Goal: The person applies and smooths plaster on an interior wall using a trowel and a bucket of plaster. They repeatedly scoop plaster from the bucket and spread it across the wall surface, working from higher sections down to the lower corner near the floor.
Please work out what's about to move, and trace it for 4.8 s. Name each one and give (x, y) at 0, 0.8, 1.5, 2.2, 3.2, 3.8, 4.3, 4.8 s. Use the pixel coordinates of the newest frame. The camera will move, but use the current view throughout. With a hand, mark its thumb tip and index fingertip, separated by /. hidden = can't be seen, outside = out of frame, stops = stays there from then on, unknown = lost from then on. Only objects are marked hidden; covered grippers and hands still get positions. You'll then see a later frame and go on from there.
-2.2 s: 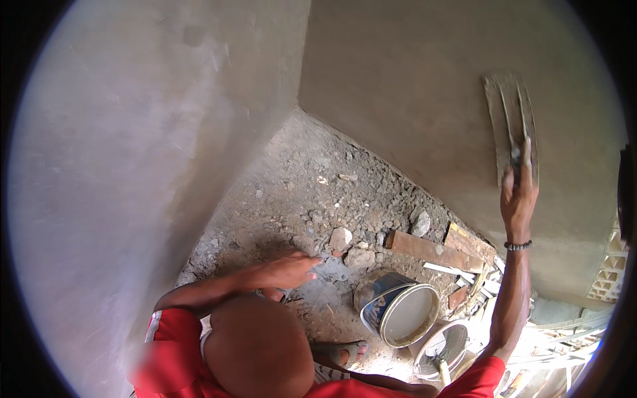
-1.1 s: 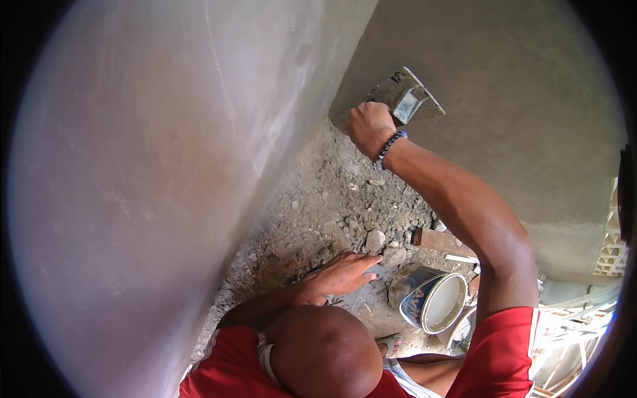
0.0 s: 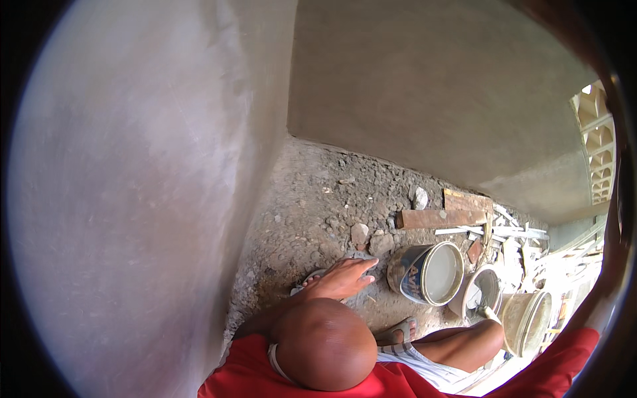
long steel plastering trowel: (435, 166) (477, 274) (430, 254) (290, 189) (271, 233) (378, 227) (519, 243) (480, 349)
left hand: (373, 278)/(375, 259) (355, 275)/(355, 257) (329, 281)/(327, 264) (278, 305)/(274, 296) (268, 359)/(261, 357) (292, 299)/(285, 297) (324, 278)/(321, 272) (323, 266)/(319, 260)
right hand: (521, 13)/outside (492, 298)/(501, 268) (445, 234)/(435, 245) (303, 186)/(295, 195) (289, 241)/(283, 231) (382, 226)/(370, 223) (534, 256)/(521, 252) (488, 342)/(481, 345)

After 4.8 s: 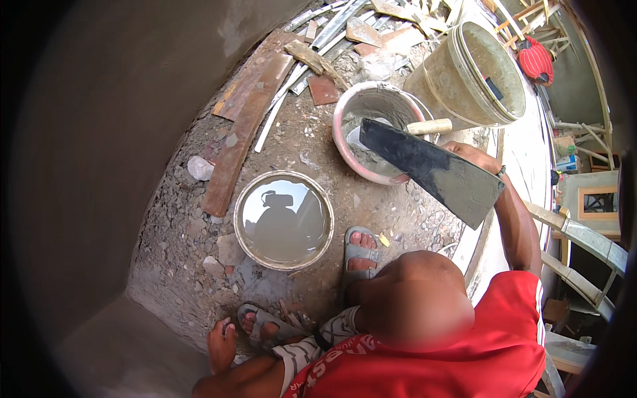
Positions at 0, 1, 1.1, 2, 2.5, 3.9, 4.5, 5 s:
long steel plastering trowel: (436, 171) (428, 171) (430, 170) (428, 159) (436, 164) hidden hidden hidden
left hand: (231, 327)/(229, 320) (219, 321)/(219, 315) (219, 321)/(219, 314) (221, 314)/(222, 308) (226, 309)/(225, 302) outside (452, 396)/(447, 385) (482, 375)/(477, 366)
right hand: (434, 157)/(431, 164) (417, 147)/(427, 158) (417, 147)/(427, 157) (415, 152)/(420, 154) (436, 158)/(434, 161) unknown

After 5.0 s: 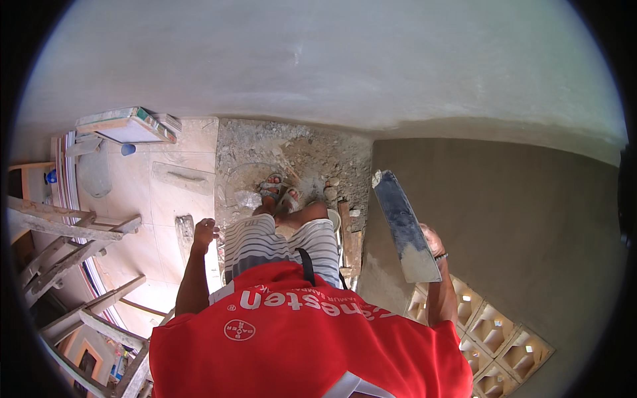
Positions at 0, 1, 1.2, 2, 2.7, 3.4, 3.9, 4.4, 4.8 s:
long steel plastering trowel: (405, 226) (410, 167) (397, 161) (395, 146) (388, 145) (397, 145) (415, 145) (392, 146) (392, 144)
left hand: (212, 221)/(214, 221) (308, 201)/(304, 197) (323, 197)/(319, 194) (317, 200)/(311, 196) (320, 197)/(315, 195) stops
right hand: (417, 226)/(403, 228) (405, 162)/(412, 161) (393, 157)/(399, 154) (391, 146)/(395, 143) (383, 147)/(387, 145) (392, 144)/(396, 143) (411, 143)/(416, 141) (388, 147)/(392, 146) (387, 146)/(391, 145)

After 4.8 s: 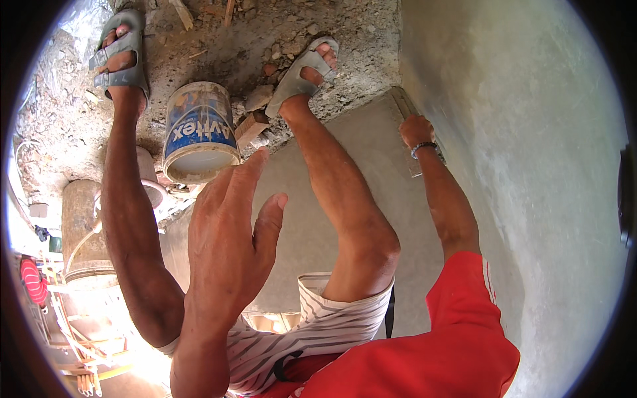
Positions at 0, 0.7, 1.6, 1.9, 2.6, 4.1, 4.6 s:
long steel plastering trowel: (413, 129) (422, 150) (416, 133) (412, 130) (421, 145) (439, 184) (431, 178)
left hand: (276, 200)/(258, 154) (288, 199)/(273, 154) (292, 201)/(276, 155) (294, 196)/(277, 152) (294, 194)/(281, 151) (302, 198)/(289, 154) (301, 208)/(288, 161)
right hand: (407, 123)/(409, 125) (420, 144)/(425, 149) (407, 126)/(410, 129) (405, 121)/(407, 124) (418, 139)/(424, 141) (437, 179)/(442, 181) (428, 173)/(436, 172)

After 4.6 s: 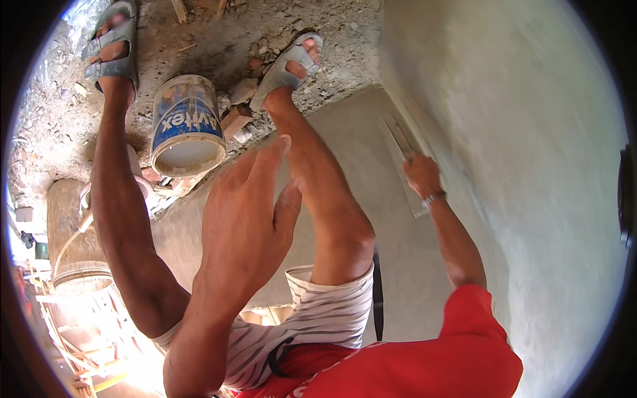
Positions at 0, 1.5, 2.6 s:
long steel plastering trowel: (410, 166) (381, 141) (434, 211)
left hand: (293, 186)/(280, 142) (296, 186)/(285, 143) (282, 164)/(266, 118)
right hand: (407, 162)/(415, 161) (379, 137)/(383, 139) (433, 207)/(437, 205)

